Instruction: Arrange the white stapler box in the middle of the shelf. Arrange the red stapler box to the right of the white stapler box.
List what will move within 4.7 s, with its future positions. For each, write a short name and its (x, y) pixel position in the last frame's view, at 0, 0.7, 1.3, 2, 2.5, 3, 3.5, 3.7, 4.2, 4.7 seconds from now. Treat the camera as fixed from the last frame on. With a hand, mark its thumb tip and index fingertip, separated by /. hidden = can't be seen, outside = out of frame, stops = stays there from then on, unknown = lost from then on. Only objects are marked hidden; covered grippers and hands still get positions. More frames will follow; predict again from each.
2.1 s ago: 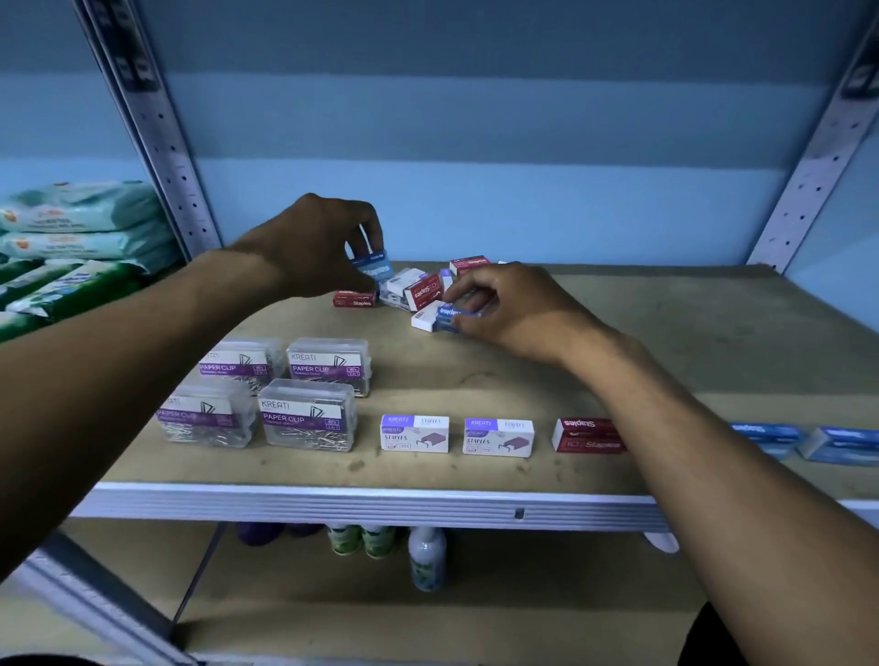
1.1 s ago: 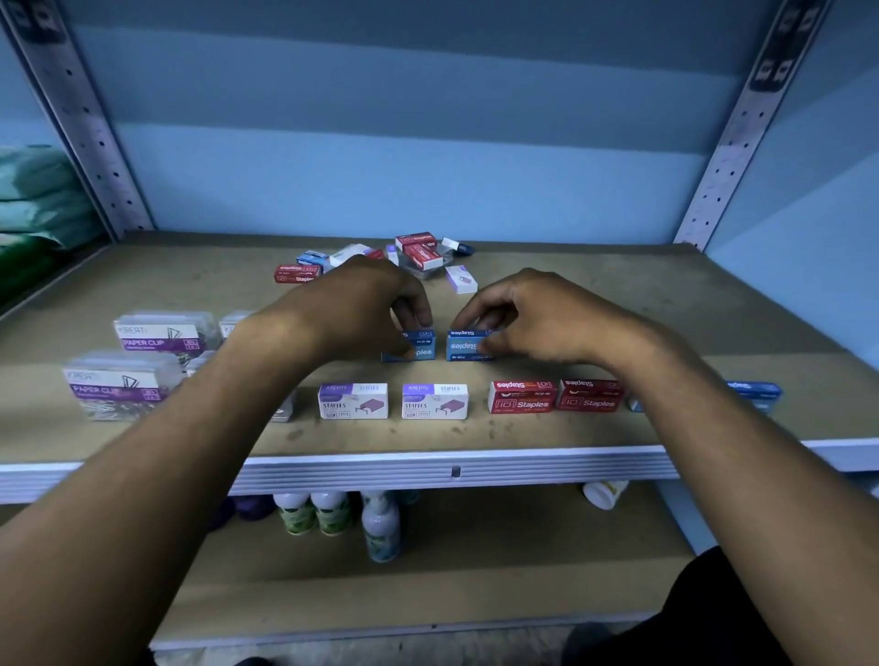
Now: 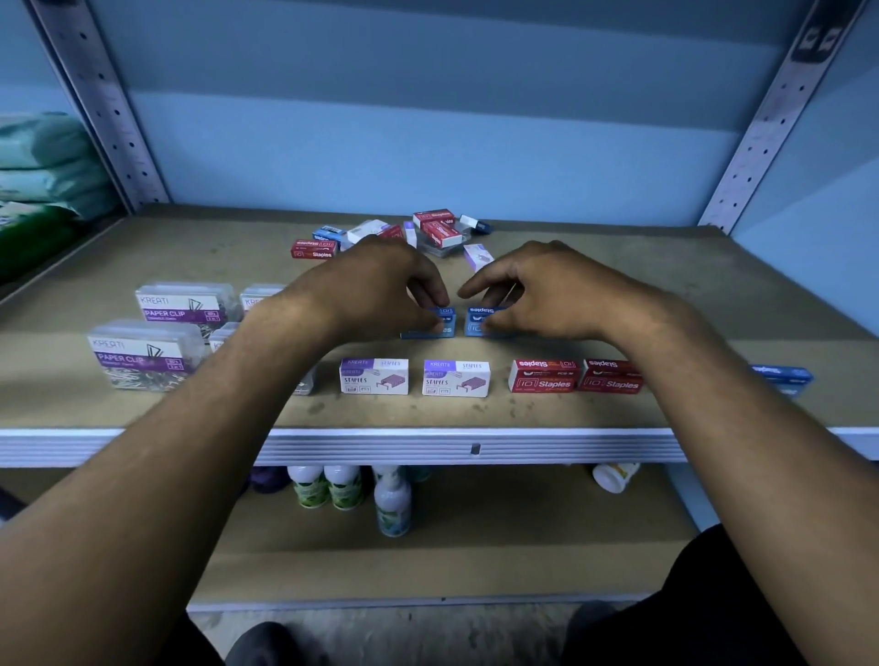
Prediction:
blue staples box: (435, 323) (529, 314) (664, 319) (717, 346) (695, 335) stops
blue staples box: (482, 323) (568, 311) (709, 318) (740, 350) (749, 348) stops
white and purple staples box: (388, 268) (388, 268) (388, 268) (388, 268) (388, 268) (388, 268) (405, 277) (412, 281) (430, 290) (425, 290)
white and purple staples box: (478, 255) (478, 255) (478, 255) (478, 255) (478, 255) (478, 255) (478, 255) (478, 255) (496, 273) (511, 291)
left hand: (440, 317)/(447, 302) (522, 306)/(531, 294) (646, 311)/(651, 297) (692, 343)/(699, 327) (646, 313)/(634, 306) (494, 306)/(495, 284) (478, 311)/(427, 284) (473, 308)/(427, 281) (433, 302)/(430, 282) (440, 288)/(421, 268)
right hand: (482, 324)/(460, 298) (570, 304)/(549, 293) (713, 316)/(693, 298) (744, 349)/(724, 333) (714, 289)/(691, 285) (539, 283)/(523, 280) (473, 292)/(478, 261) (474, 289)/(477, 267) (488, 285)/(500, 289) (515, 308)/(502, 278)

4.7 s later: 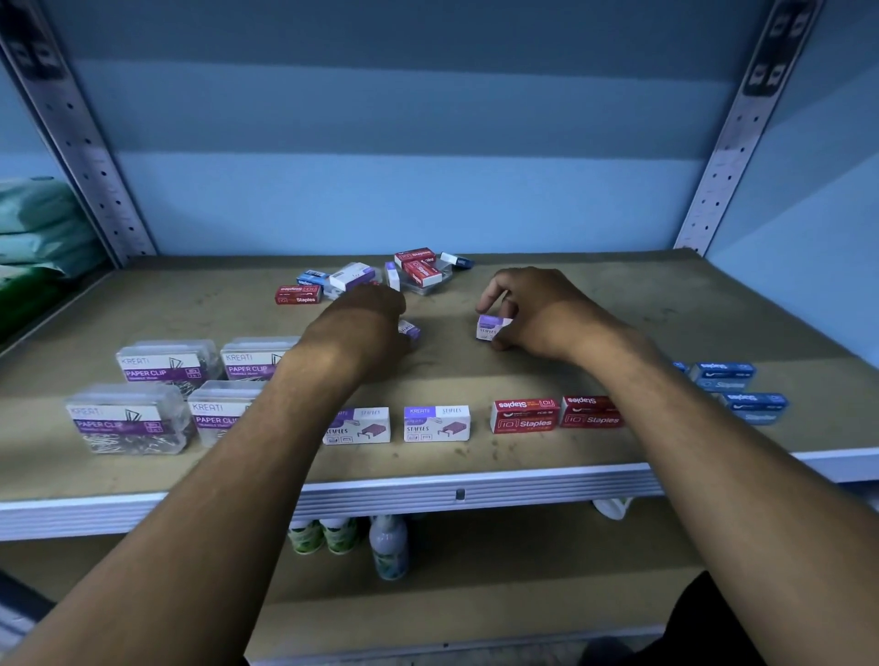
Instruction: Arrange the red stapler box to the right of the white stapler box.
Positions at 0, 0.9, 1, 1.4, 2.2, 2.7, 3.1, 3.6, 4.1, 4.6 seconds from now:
white and purple staples box: (408, 330) (417, 340) (414, 343) (414, 343) (410, 354) (373, 363) (374, 380) stops
white and purple staples box: (492, 327) (498, 339) (499, 339) (501, 339) (500, 344) (455, 361) (433, 380) stops
left hand: (421, 330)/(401, 310) (420, 349)/(428, 311) (429, 344)/(434, 307) (425, 347)/(470, 329) (420, 361)/(422, 344) (382, 370)/(380, 348) (382, 385)/(381, 365) (392, 379)/(390, 348) (361, 325)/(366, 274) (370, 310)/(372, 269)
right hand: (496, 345)/(481, 315) (505, 341)/(483, 333) (505, 342)/(483, 334) (504, 343)/(484, 332) (501, 341)/(482, 334) (455, 364)/(438, 349) (432, 385)/(413, 372) (421, 371)/(416, 360) (436, 327)/(424, 288) (411, 284)/(427, 262)

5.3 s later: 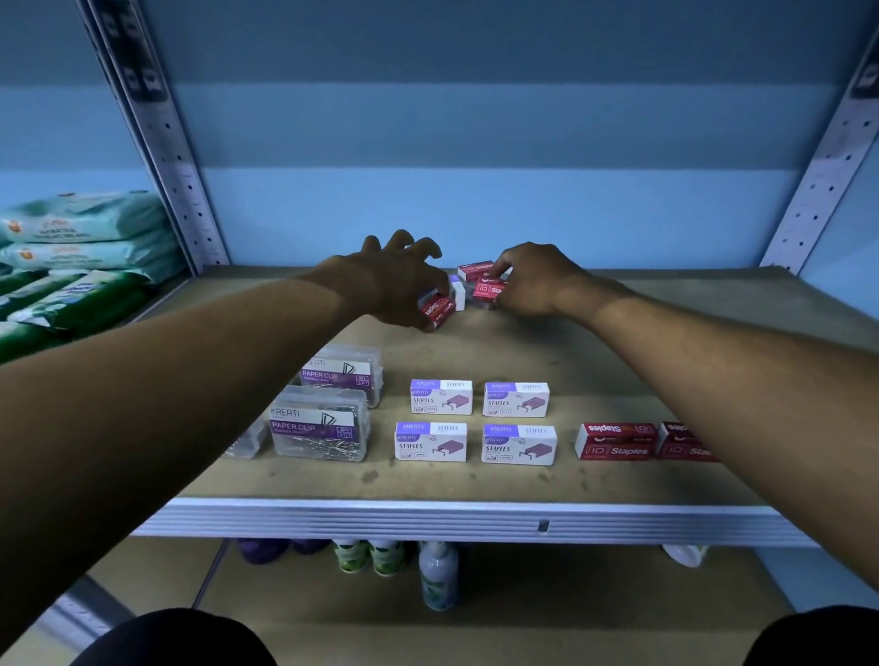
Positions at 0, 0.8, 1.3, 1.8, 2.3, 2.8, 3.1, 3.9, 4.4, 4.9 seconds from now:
red staples box: (437, 310) (466, 316) (463, 339) (467, 340) (567, 346) (603, 397) stops
red staples box: (490, 290) (531, 329) (535, 343) (541, 343) (630, 349) (678, 401) stops
left hand: (434, 326)/(446, 292) (480, 337)/(457, 298) (471, 351)/(472, 325) (473, 336)/(488, 326) (580, 342)/(592, 326) (619, 395)/(632, 378) (622, 398)/(634, 380) (485, 340)/(483, 295) (437, 310)/(427, 267) (433, 296)/(426, 280)
right hand: (482, 299)/(491, 280) (545, 320)/(527, 319) (548, 348)/(533, 333) (546, 332)/(527, 326) (636, 342)/(612, 334) (686, 395)/(663, 386) (679, 397)/(660, 389) (519, 349)/(508, 293) (456, 315)/(453, 270) (464, 301)/(447, 260)

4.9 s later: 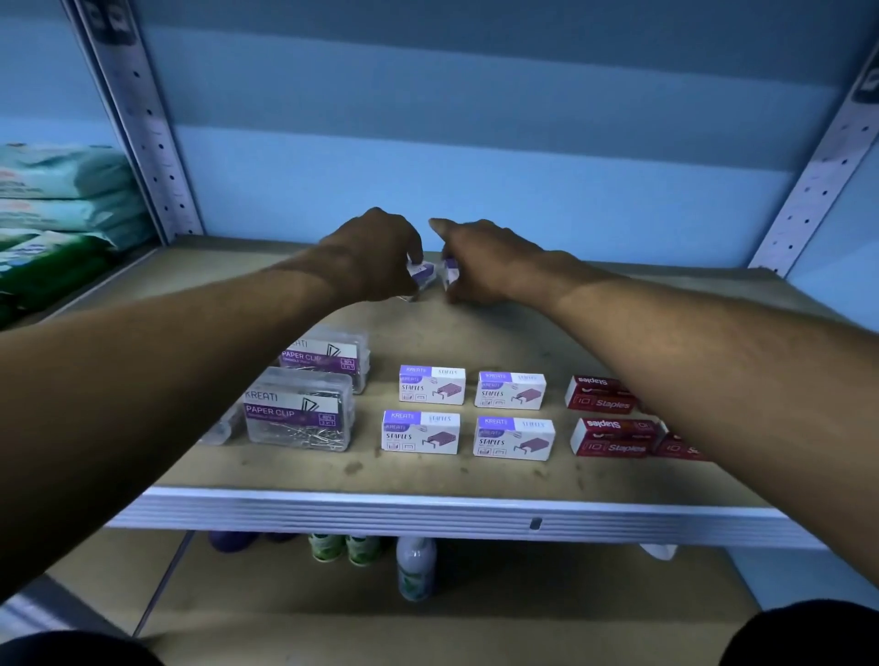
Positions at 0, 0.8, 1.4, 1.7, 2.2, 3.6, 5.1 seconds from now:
white and purple staples box: (419, 275) (455, 322) (471, 337) (463, 337) (430, 349) (422, 351) (422, 351)
white and purple staples box: (450, 275) (533, 336) (535, 341) (534, 341) (501, 349) (499, 357) (499, 357)
red staples box: hidden hidden hidden hidden hidden (358, 284) (430, 281)
red staples box: (482, 256) (482, 256) (482, 256) (482, 256) (482, 256) (466, 256) (529, 295)
left hand: (425, 279)/(418, 262) (456, 333)/(449, 309) (481, 346)/(473, 324) (467, 341)/(471, 326) (436, 359)/(440, 338) (356, 300)/(365, 260) (435, 304)/(436, 273)
right hand: (457, 286)/(441, 242) (554, 329)/(505, 304) (556, 342)/(510, 318) (535, 334)/(507, 326) (504, 344)/(475, 334) (482, 294)/(460, 237) (524, 327)/(512, 285)

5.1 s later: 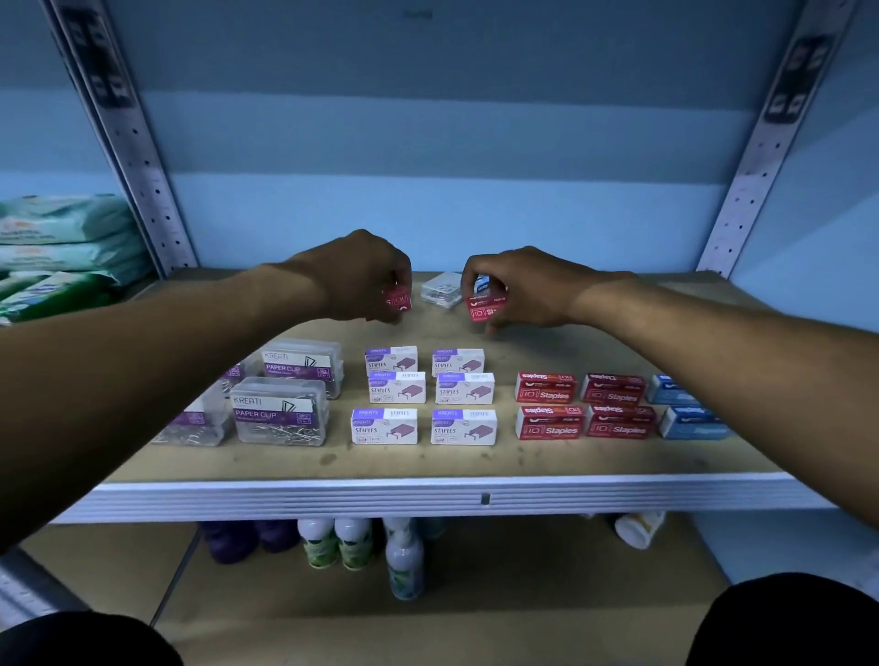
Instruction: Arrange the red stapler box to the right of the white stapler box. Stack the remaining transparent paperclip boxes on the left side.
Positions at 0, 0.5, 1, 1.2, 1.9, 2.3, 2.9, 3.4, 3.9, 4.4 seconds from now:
red staples box: (397, 298) (426, 324) (400, 334) (400, 334) (514, 332) (536, 359) stops
red staples box: (486, 306) (501, 322) (501, 333) (501, 332) (586, 346) (596, 363) stops
transparent paperclip box: (442, 290) (442, 290) (442, 290) (442, 290) (442, 290) (442, 290) (442, 290) (442, 290) (442, 290) (447, 308)
left hand: (401, 318)/(402, 291) (426, 307)/(436, 292) (398, 323)/(406, 320) (401, 322)/(413, 318) (524, 318)/(532, 311) (550, 349)/(557, 343) (531, 338)/(528, 325) (416, 320)/(411, 285) (408, 323)/(404, 284) (408, 323)/(398, 276)
right hand: (482, 334)/(468, 298) (507, 327)/(489, 307) (498, 340)/(486, 322) (503, 328)/(488, 322) (588, 339)/(568, 335) (602, 360)/(578, 350) (558, 333)/(554, 331) (488, 341)/(467, 287) (477, 303)/(437, 273) (461, 324)/(441, 287)

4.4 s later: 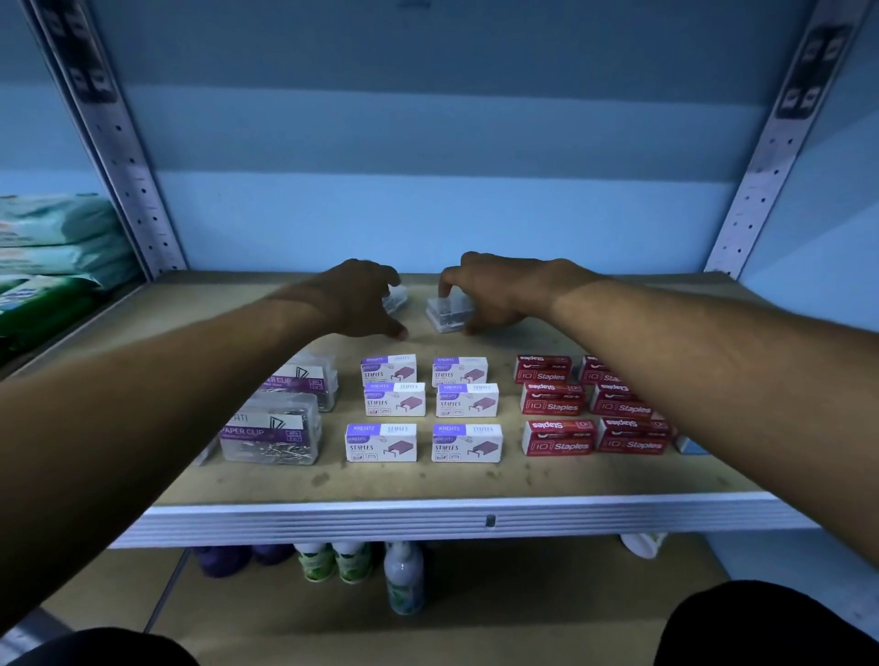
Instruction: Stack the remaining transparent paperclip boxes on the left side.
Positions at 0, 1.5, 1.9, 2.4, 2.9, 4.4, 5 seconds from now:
transparent paperclip box: (394, 299) (396, 319) (397, 319) (401, 305) (373, 322) (226, 338) (224, 337)
transparent paperclip box: (449, 312) (475, 317) (474, 318) (473, 318) (473, 318) (300, 335) (305, 334)
left hand: (407, 328)/(397, 278) (399, 317)/(405, 302) (402, 332)/(400, 303) (411, 295)/(404, 266) (371, 325)/(375, 303) (223, 342)/(248, 320) (258, 290)/(268, 263)
right hand: (464, 329)/(442, 289) (471, 305)/(464, 298) (475, 315)/(460, 307) (475, 316)/(459, 305) (475, 316)/(462, 303) (302, 335)/(286, 319) (376, 274)/(362, 283)

